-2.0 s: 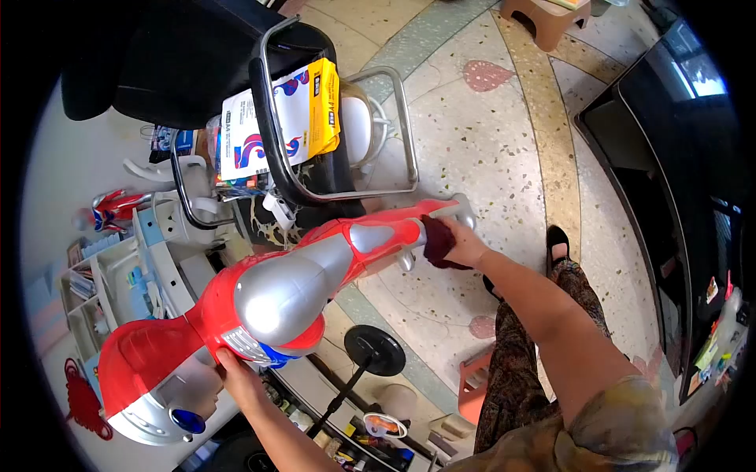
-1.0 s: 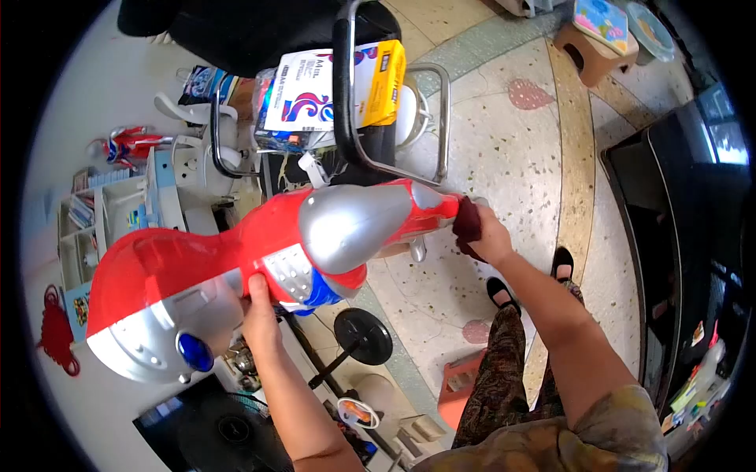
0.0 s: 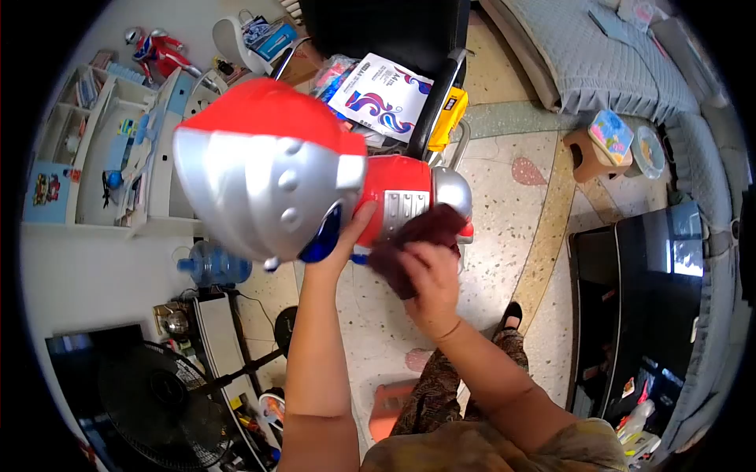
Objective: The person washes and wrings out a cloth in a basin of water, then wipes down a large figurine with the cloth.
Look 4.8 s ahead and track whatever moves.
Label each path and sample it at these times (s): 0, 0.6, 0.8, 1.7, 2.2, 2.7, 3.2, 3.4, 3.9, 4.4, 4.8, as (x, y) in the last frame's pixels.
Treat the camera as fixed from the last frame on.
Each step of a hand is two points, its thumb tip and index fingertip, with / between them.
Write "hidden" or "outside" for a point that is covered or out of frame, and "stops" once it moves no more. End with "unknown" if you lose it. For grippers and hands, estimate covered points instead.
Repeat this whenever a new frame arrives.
large red and silver Ultraman figurine: (384, 195) (358, 208) (353, 198) (339, 233) (329, 232) (336, 240) (335, 233) (331, 232) (342, 246) (340, 254) (337, 251)
dark red cloth: (413, 242) (413, 319) (408, 302) (393, 330) (359, 237) (394, 257) (383, 254) (380, 256) (417, 249) (408, 247) (339, 282)
left hand: (372, 205)/(349, 187) (360, 206)/(315, 173) (351, 213)/(311, 177) (385, 338)/(375, 333) (417, 225)/(390, 223) (388, 255)/(377, 263) (370, 247)/(363, 256) (375, 242)/(368, 253) (388, 263)/(388, 262) (381, 256)/(376, 260) (325, 281)/(321, 276)
right hand: (410, 280)/(404, 256) (426, 311)/(427, 287) (420, 292)/(412, 267) (388, 194)/(367, 167) (347, 193)/(347, 170) (346, 206)/(341, 178) (345, 202)/(345, 171) (345, 204)/(339, 172) (343, 211)/(347, 173) (338, 209)/(337, 176) (341, 214)/(340, 185)

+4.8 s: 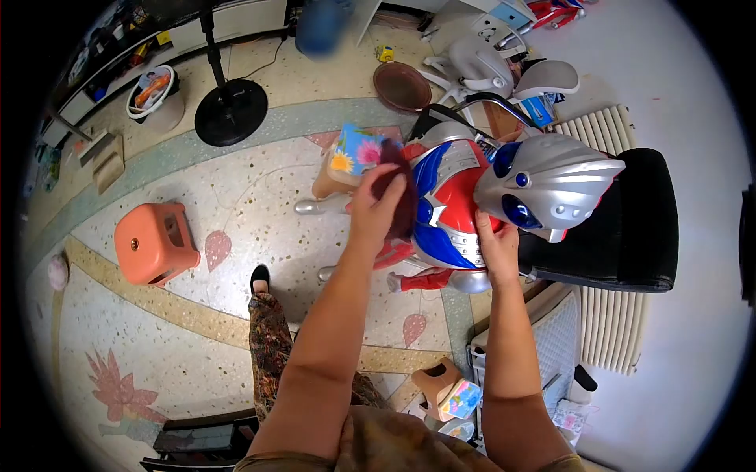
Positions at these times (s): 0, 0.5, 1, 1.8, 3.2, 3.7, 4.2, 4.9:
dark red cloth: (397, 195) (404, 231) (419, 168) (474, 131) (456, 133) (480, 190) (500, 160) (496, 154)
left hand: (402, 182)/(401, 176) (407, 213)/(402, 207) (430, 170)/(424, 158) (472, 141)/(483, 133) (478, 166)/(495, 161) (531, 176)/(521, 164) (486, 175)/(497, 172) (482, 180)/(488, 175)

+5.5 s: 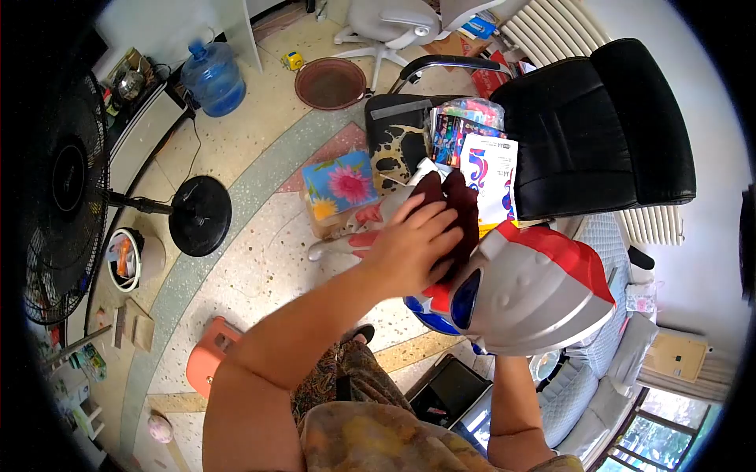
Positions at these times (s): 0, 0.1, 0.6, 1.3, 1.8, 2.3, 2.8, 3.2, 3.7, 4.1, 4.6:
dark red cloth: (455, 210) (463, 215) (429, 183) (446, 200) (446, 176) (431, 164) (428, 166) (425, 167) (408, 177) (444, 200) (396, 159)
left hand: (444, 262)/(460, 233) (455, 246)/(466, 218) (432, 158)/(429, 158) (439, 211)/(445, 208) (439, 219)/(444, 209) (443, 212)/(450, 202) (462, 199)/(457, 196) (458, 214)/(458, 207) (451, 230)/(452, 225) (456, 204)/(447, 202) (435, 211)/(433, 209)

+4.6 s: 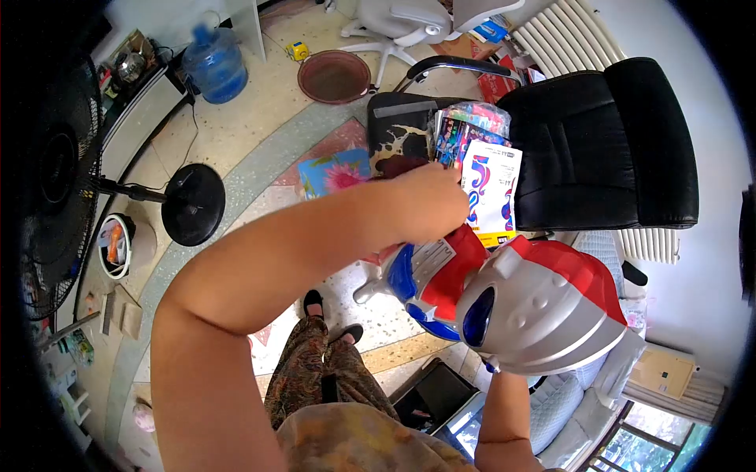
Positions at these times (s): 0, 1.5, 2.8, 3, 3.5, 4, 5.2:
large red and silver Ultraman figurine: hidden hidden (458, 281) (447, 277) (454, 279) (451, 277) (432, 268)
dark red cloth: (399, 166) (381, 198) (360, 200) (360, 197) (392, 195) (356, 196) (345, 250)
left hand: (437, 226)/(435, 223) (372, 189)/(391, 183) (373, 190)/(378, 186) (368, 181)/(376, 186) (392, 170)/(400, 181) (374, 182)/(380, 184) (360, 230)/(371, 233)

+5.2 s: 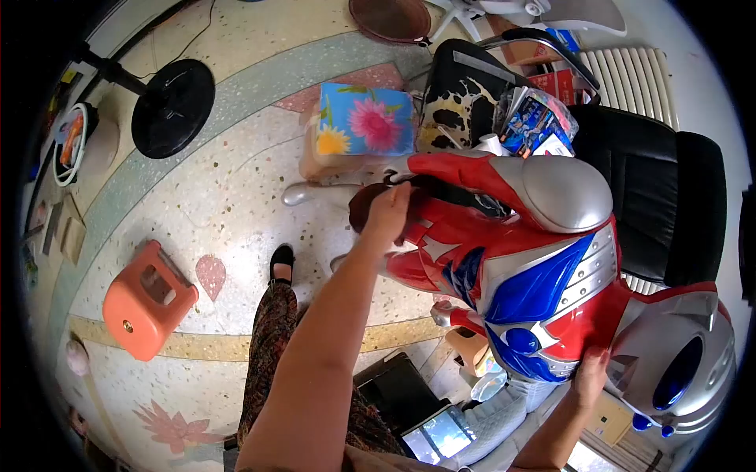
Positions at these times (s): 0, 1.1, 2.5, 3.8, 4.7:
large red and silver Ultraman figurine: (496, 269) (497, 266) (490, 269) (505, 320) (505, 303)
dark red cloth: (372, 210) (377, 197) (352, 233) (472, 336) (492, 398)
left hand: (406, 188)/(416, 197) (364, 190)/(372, 191) (323, 204)/(356, 203) (606, 370)/(640, 305) (604, 342)/(637, 280)
right hand: (598, 352)/(601, 325) (599, 359)/(606, 327) (615, 356)/(635, 327) (444, 328)/(468, 324) (486, 385)/(510, 403)

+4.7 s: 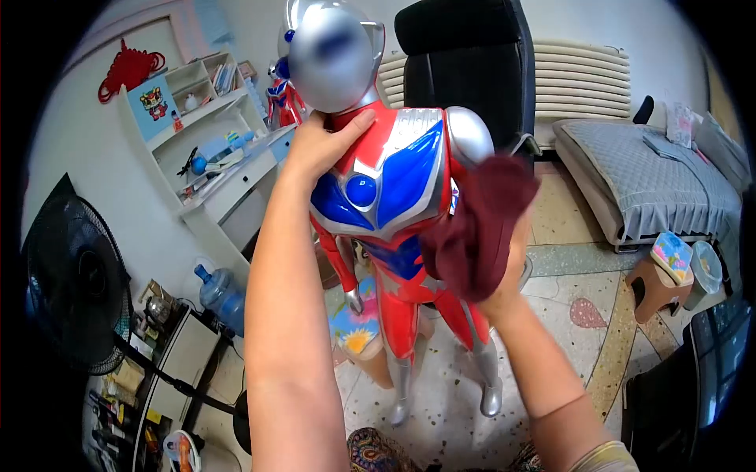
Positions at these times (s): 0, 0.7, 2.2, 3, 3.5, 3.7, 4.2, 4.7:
large red and silver Ultraman figurine: (387, 218) (377, 205) (404, 262) (409, 266) (408, 262) (408, 264) (384, 249) (370, 236)
dark red cloth: (478, 227) (395, 266) (483, 321) (501, 343) (504, 252) (534, 250) (443, 313) (493, 368)
left hand: (369, 116)/(342, 111) (354, 130)/(326, 119) (354, 124)/(318, 122) (360, 127)/(334, 126) (365, 129)/(326, 121) (372, 127)/(329, 117) (325, 123)/(300, 105) (334, 122)/(323, 99)
right hand: (448, 236)/(468, 195) (385, 289)/(372, 263) (466, 332)/(473, 316) (497, 344)/(521, 314) (507, 240)/(516, 211) (542, 233)/(534, 224) (432, 334)/(453, 306) (482, 370)/(500, 351)

